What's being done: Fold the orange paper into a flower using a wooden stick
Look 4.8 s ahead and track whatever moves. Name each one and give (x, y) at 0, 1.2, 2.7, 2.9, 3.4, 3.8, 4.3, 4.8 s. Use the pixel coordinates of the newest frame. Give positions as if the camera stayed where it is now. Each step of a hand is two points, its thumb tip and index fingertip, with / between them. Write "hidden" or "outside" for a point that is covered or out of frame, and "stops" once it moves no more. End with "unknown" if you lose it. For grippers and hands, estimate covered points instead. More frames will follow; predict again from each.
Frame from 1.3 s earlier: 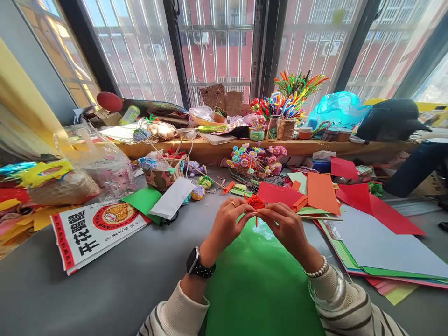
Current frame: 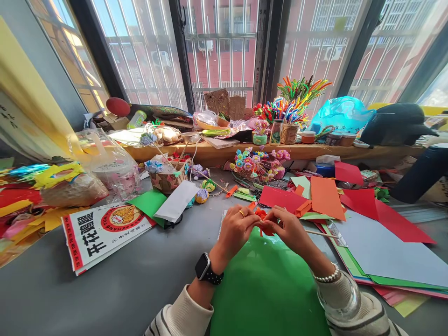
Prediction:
orange paper flower: (262, 218) (257, 210) (256, 212) (257, 212) (257, 213) (257, 214) (258, 211) (261, 209)
thin wooden stick: (301, 231) (291, 221) (291, 224) (292, 223) (291, 225) (293, 231) (297, 229) (304, 227)
left hand: (258, 221)/(261, 220) (255, 207)/(260, 203) (251, 207)/(254, 199) (252, 208)/(255, 200) (252, 209)/(255, 202) (253, 209)/(256, 204) (247, 205)/(248, 199) (257, 222)/(266, 217)

